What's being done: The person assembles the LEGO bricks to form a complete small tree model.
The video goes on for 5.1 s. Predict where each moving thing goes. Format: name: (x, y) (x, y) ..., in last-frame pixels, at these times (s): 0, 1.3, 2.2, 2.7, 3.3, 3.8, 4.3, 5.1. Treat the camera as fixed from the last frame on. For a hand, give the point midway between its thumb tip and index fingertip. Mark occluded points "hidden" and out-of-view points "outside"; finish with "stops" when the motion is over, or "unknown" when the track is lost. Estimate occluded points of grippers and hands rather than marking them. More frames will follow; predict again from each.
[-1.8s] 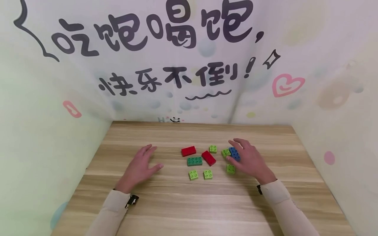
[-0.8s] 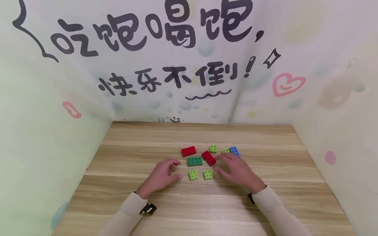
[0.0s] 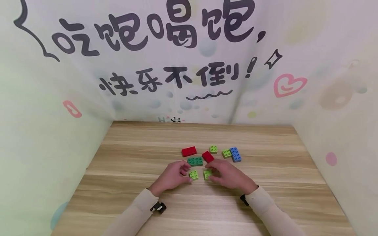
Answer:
lime green square brick: (208, 174) (201, 173) (194, 172) stops
right hand: (206, 173) (199, 174) (192, 174) (193, 174) (197, 171) (214, 165) (225, 164) (228, 169)

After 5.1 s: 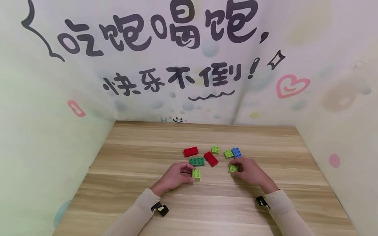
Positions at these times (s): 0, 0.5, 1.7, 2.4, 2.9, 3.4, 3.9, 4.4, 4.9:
lime green square brick: (233, 168) (224, 164) (200, 169) (197, 172) stops
left hand: (195, 175) (195, 174) (195, 174) (196, 174) (196, 174) (195, 174) (191, 168) (193, 161) (197, 161)
right hand: (229, 169) (222, 164) (198, 170) (193, 172) (194, 173) stops

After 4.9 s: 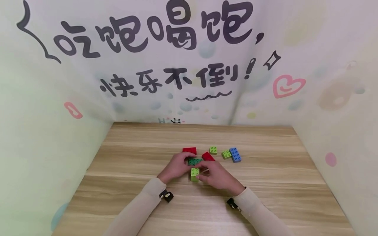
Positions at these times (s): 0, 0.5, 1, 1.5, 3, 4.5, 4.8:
dark green rectangular brick: (195, 162) (194, 162) (190, 160) (186, 161) (186, 168) stops
left hand: (195, 161) (195, 161) (192, 161) (188, 162) (191, 169) stops
right hand: (194, 173) (194, 174) (194, 173) (194, 172) (195, 172) (203, 158) (205, 157)

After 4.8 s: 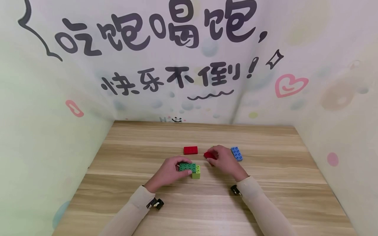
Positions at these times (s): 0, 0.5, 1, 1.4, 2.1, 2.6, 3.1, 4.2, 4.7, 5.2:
red rectangular brick: (210, 156) (210, 156) (209, 157) (206, 163) (205, 168) stops
left hand: (192, 167) (192, 167) (192, 167) (192, 167) (192, 167) (192, 166) (192, 167) (192, 165) (189, 154) (189, 147)
right hand: (206, 156) (208, 157) (207, 157) (204, 163) (197, 169) stops

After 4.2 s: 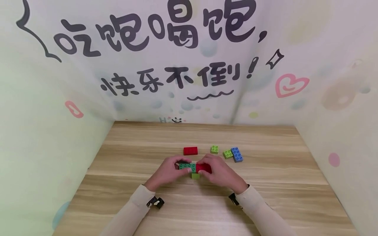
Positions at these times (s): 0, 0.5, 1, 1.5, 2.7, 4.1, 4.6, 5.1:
red rectangular brick: (190, 151) (190, 151) (190, 151) (190, 151) (187, 150) (191, 164) stops
left hand: (191, 165) (188, 155) (188, 148) (191, 150) (187, 151) (192, 165) stops

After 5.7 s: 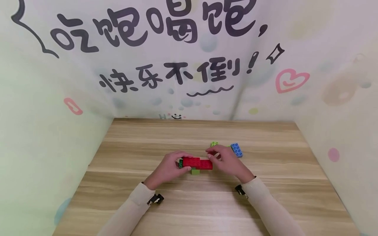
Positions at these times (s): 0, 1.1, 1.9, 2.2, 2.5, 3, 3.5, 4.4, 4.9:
lime green square brick: (214, 145) (214, 145) (212, 147) (212, 148) (211, 150) (210, 156) (207, 161) stops
right hand: (206, 155) (213, 144) (211, 146) (211, 148) (210, 150) (208, 156) (204, 162) (201, 161) (201, 162)

